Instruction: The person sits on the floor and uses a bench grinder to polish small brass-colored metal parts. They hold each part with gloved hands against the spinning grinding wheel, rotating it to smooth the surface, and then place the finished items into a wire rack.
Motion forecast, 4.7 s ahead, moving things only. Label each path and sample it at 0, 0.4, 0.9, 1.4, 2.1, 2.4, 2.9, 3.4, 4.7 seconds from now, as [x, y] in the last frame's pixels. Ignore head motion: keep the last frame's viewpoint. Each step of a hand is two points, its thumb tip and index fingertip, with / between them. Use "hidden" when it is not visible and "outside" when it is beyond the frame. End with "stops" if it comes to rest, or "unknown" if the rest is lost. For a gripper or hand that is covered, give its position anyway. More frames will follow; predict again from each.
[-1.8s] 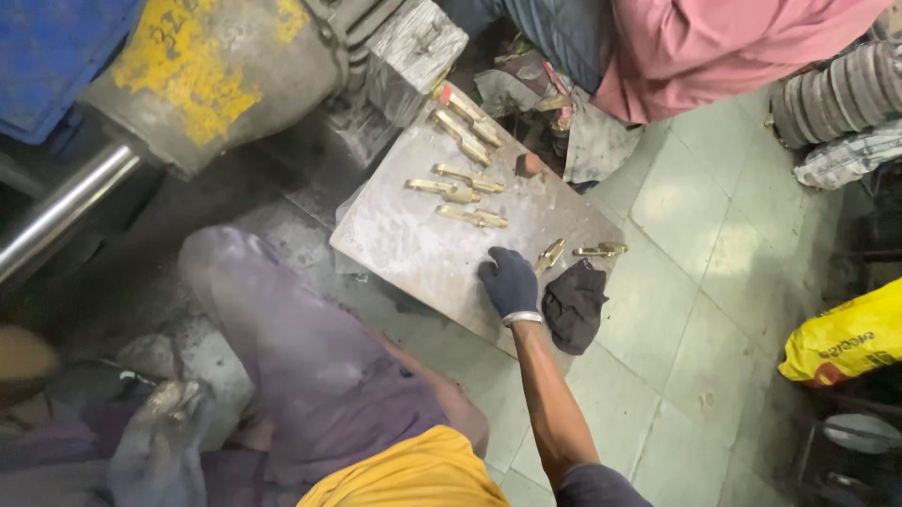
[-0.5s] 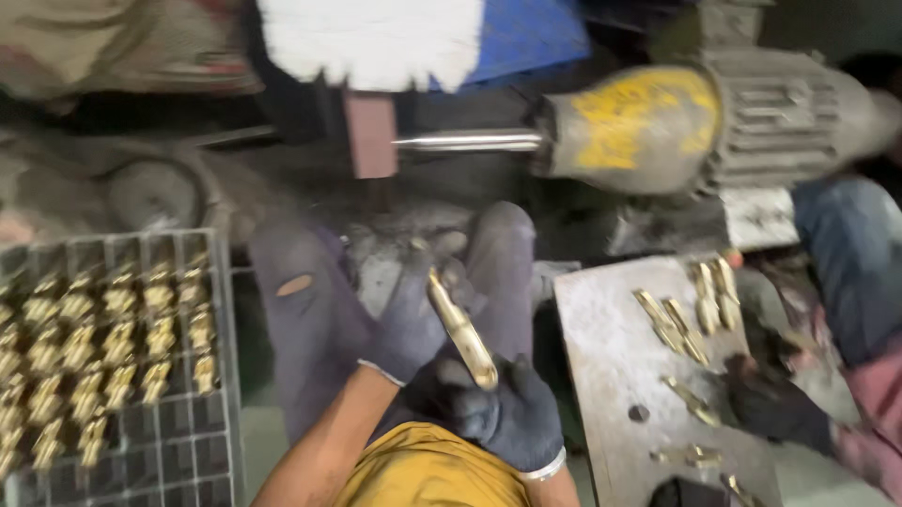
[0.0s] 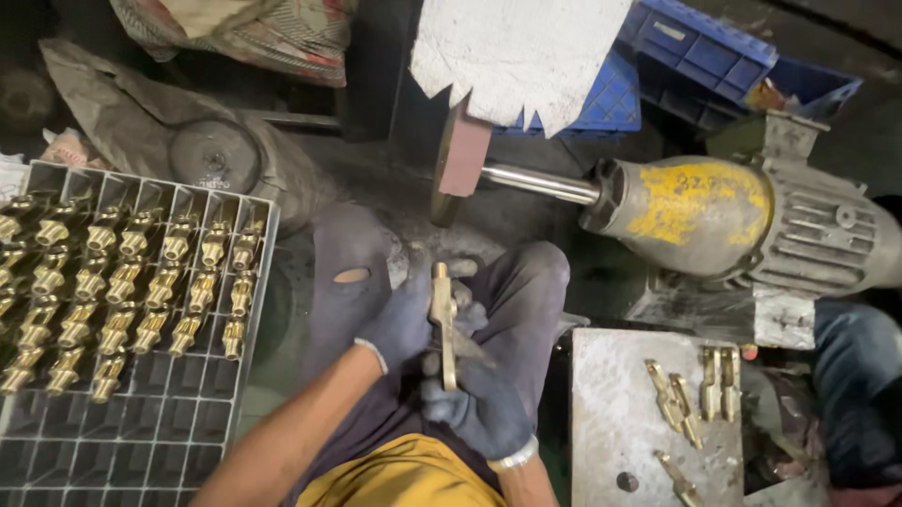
brass metal part: [444, 321] [436, 284] [453, 343] [438, 272] [444, 259] [443, 264] [446, 257] [435, 243] [447, 268]
left hand: [421, 246]/[472, 267] [416, 227]/[446, 247] [423, 273]/[468, 277] [418, 218]/[450, 248] [423, 219]/[453, 241] [422, 220]/[457, 242] [426, 228]/[453, 244] [416, 227]/[436, 246] [428, 222]/[457, 253]
right hand: [458, 365]/[435, 347] [451, 309]/[429, 287] [467, 392]/[441, 355] [445, 293]/[424, 283] [449, 261]/[434, 243] [451, 258]/[435, 241] [451, 252]/[440, 245] [439, 237]/[434, 236] [444, 289]/[436, 279]

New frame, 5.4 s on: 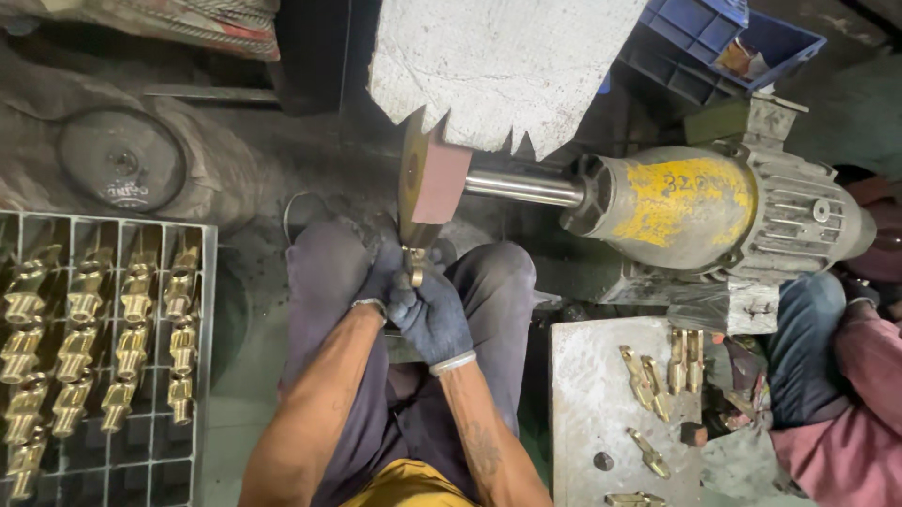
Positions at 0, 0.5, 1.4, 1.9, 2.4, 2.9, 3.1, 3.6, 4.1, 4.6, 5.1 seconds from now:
brass metal part: [414, 265] [414, 263] [464, 363] [432, 268] [434, 266] [427, 268] [435, 266] [439, 268] [431, 263] [437, 275] [534, 365]
left hand: [394, 214]/[435, 239] [394, 220]/[424, 238] [394, 367]/[402, 345] [375, 271]/[383, 257] [386, 267]/[393, 259] [380, 262]/[388, 259] [393, 269]/[401, 265] [395, 257]/[399, 251] [383, 259]/[393, 246] [386, 274]/[391, 263] [490, 429]/[495, 408]
right hand: [419, 275]/[413, 266] [415, 264]/[409, 259] [520, 380]/[525, 353] [474, 279]/[469, 272] [476, 269]/[468, 265] [473, 266]/[465, 271] [479, 265]/[471, 270] [483, 268]/[475, 280] [477, 260]/[470, 273] [492, 278]/[482, 294] [517, 434]/[496, 408]

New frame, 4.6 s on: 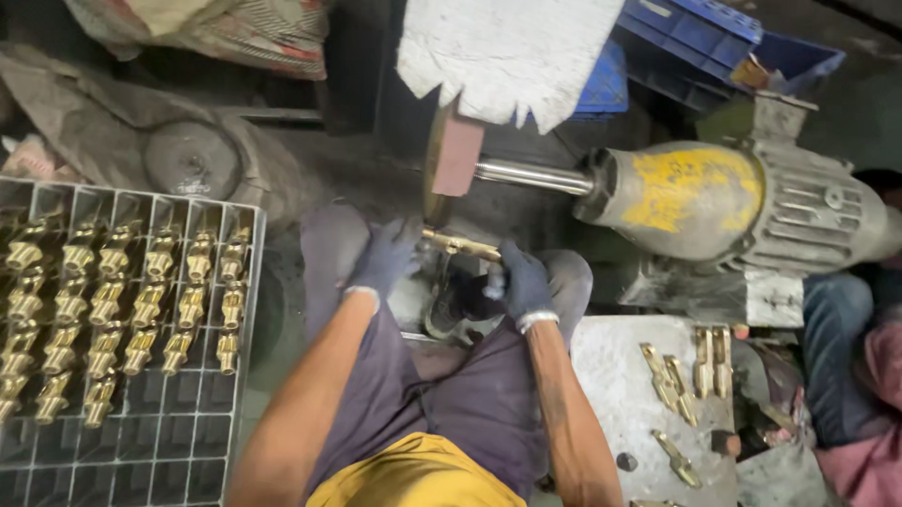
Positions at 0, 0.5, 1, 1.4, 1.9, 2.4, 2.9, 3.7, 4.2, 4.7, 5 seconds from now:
brass metal part: [461, 245] [542, 305] [506, 315] [440, 230] [438, 219] [460, 260] [459, 230] [450, 226] [465, 233] [478, 241] [478, 246]
left hand: [416, 245]/[420, 236] [499, 366]/[505, 345] [452, 316]/[466, 283] [408, 216]/[418, 198] [414, 184]/[418, 185] [398, 251]/[411, 240] [413, 227]/[420, 224] [405, 224]/[411, 231] [415, 228]/[424, 223] [430, 230]/[437, 234] [434, 236]/[440, 244]
right hand: [510, 245]/[501, 261] [523, 365]/[504, 343] [525, 351]/[524, 323] [467, 267]/[467, 253] [451, 256]/[441, 251] [501, 275]/[500, 256] [503, 242]/[501, 229] [492, 226]/[485, 232] [505, 238]/[498, 244] [519, 253]/[511, 249] [513, 256]/[510, 265]

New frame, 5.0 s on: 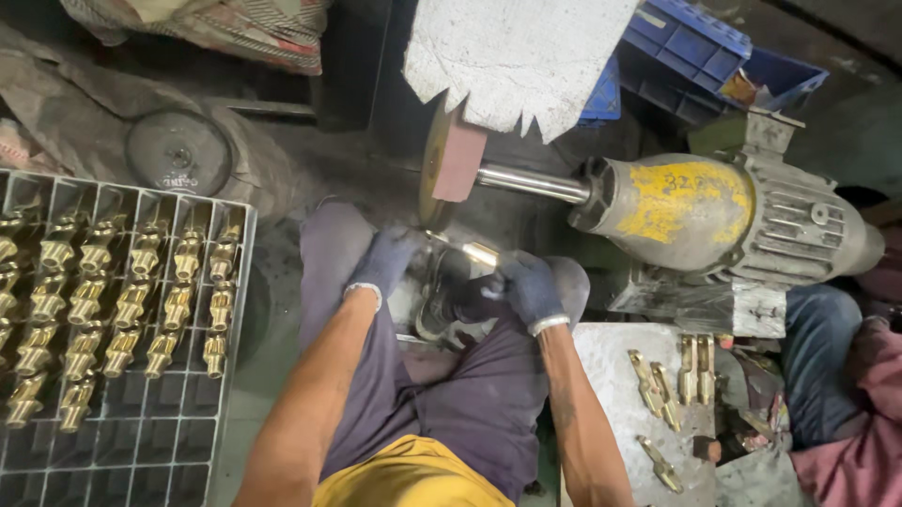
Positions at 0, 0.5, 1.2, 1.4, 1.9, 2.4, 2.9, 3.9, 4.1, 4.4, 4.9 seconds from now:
brass metal part: [465, 249] [466, 346] [431, 240] [421, 255] [429, 237] [445, 293] [397, 225] [448, 298] [441, 310] [424, 263] [426, 242]
left hand: [420, 239]/[426, 246] [467, 318]/[487, 295] [425, 238]/[430, 233] [425, 230]/[428, 236] [405, 231]/[415, 226] [407, 309]/[417, 296] [362, 260]/[376, 244] [415, 284]/[433, 275] [411, 278]/[431, 268] [411, 263]/[428, 251] [413, 240]/[424, 236]
right hand: [500, 259]/[497, 268] [436, 383]/[443, 356] [409, 257]/[413, 245] [394, 292]/[407, 282] [426, 250]/[420, 261] [495, 324]/[495, 299] [442, 236]/[439, 247] [456, 356]/[450, 319] [434, 360]/[421, 339] [426, 284]/[411, 275] [428, 238]/[418, 241]

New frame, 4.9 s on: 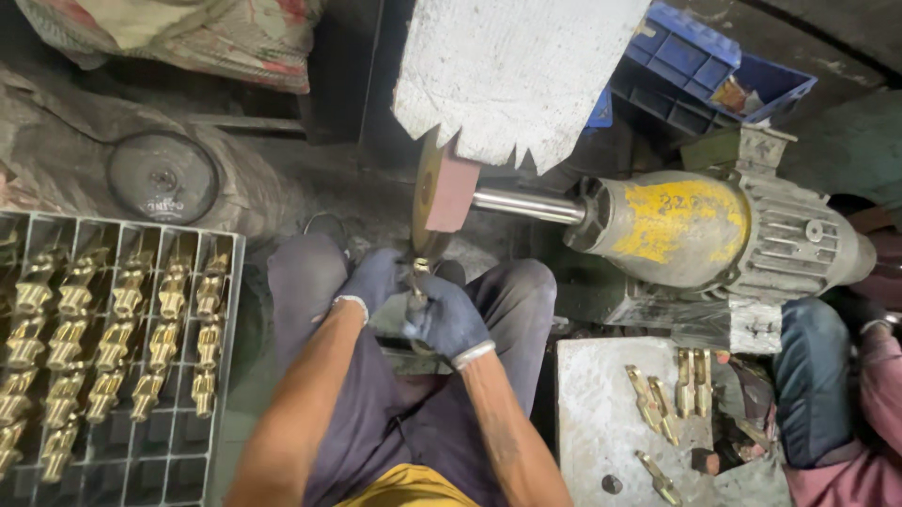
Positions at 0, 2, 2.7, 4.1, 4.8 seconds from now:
brass metal part: [420, 275] [426, 297] [428, 268] [475, 349] [424, 260]
left hand: [407, 268]/[417, 264] [390, 314]/[398, 299] [370, 307]/[388, 289] [430, 412]/[444, 397] [368, 248]/[379, 256]
right hand: [423, 277]/[411, 281] [471, 350]/[454, 334] [479, 275]/[472, 282] [575, 351]/[540, 301] [508, 259]/[478, 255]

